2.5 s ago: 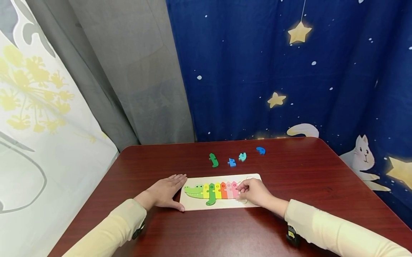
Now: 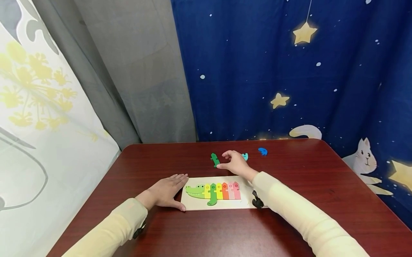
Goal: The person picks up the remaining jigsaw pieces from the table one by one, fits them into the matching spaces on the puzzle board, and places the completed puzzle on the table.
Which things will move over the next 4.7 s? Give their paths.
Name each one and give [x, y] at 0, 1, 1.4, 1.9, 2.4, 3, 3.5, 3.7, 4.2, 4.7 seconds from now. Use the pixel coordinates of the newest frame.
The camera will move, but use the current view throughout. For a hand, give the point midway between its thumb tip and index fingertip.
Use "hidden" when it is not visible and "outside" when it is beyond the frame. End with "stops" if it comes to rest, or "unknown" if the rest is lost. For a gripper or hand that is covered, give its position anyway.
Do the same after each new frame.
dark green crocodile leg puzzle piece: [215, 159] [215, 159] [215, 159] [215, 159] [216, 160] [216, 155] [216, 152] [216, 151] [218, 150] [222, 154]

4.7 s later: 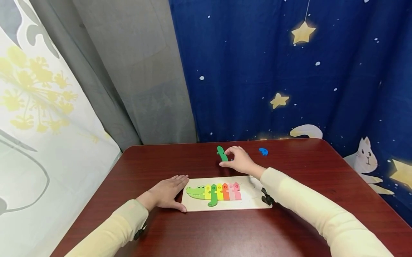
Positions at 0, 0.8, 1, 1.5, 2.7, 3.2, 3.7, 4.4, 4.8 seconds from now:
dark green crocodile leg puzzle piece: [222, 154] [232, 161] [234, 163] [240, 169] [245, 185] [244, 189] [244, 191] stops
right hand: [219, 160] [228, 167] [230, 169] [237, 176] [241, 193] [240, 197] stops

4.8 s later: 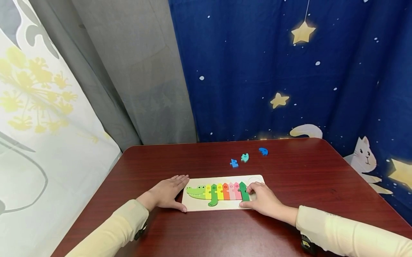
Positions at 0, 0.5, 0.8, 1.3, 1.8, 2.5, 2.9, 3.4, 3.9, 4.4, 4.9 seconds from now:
right hand: [240, 200] [240, 202] [240, 202] [240, 203] [241, 202] [241, 196] [242, 186] [239, 177] [234, 170] [233, 166] [232, 167]

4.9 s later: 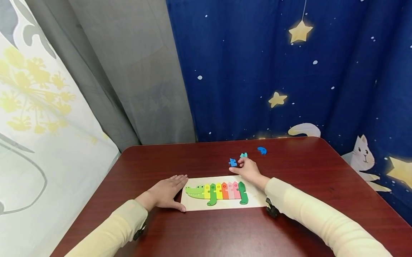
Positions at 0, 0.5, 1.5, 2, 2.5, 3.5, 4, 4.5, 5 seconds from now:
light blue puzzle piece: [232, 163] [232, 163] [233, 163] [233, 163] [233, 162] [235, 162] [236, 159] [240, 157] [243, 159]
right hand: [231, 166] [230, 166] [229, 166] [229, 167] [229, 166] [230, 165] [233, 162] [237, 161] [241, 164]

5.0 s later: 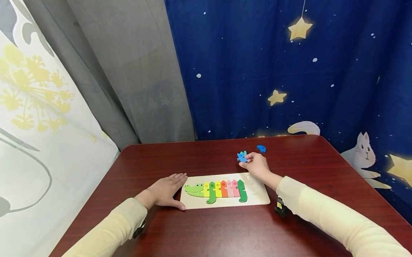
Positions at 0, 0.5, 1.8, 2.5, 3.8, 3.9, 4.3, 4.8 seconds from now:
light blue puzzle piece: [241, 158] [245, 161] [249, 173] [249, 178] [249, 186] stops
right hand: [240, 162] [243, 165] [246, 178] [247, 184] [247, 192] stops

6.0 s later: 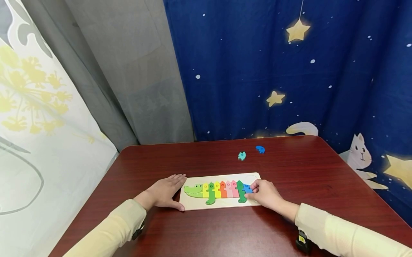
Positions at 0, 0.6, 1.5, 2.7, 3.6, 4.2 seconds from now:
right hand: [246, 195] [246, 195] [248, 187] [247, 163] [243, 155] [241, 155]

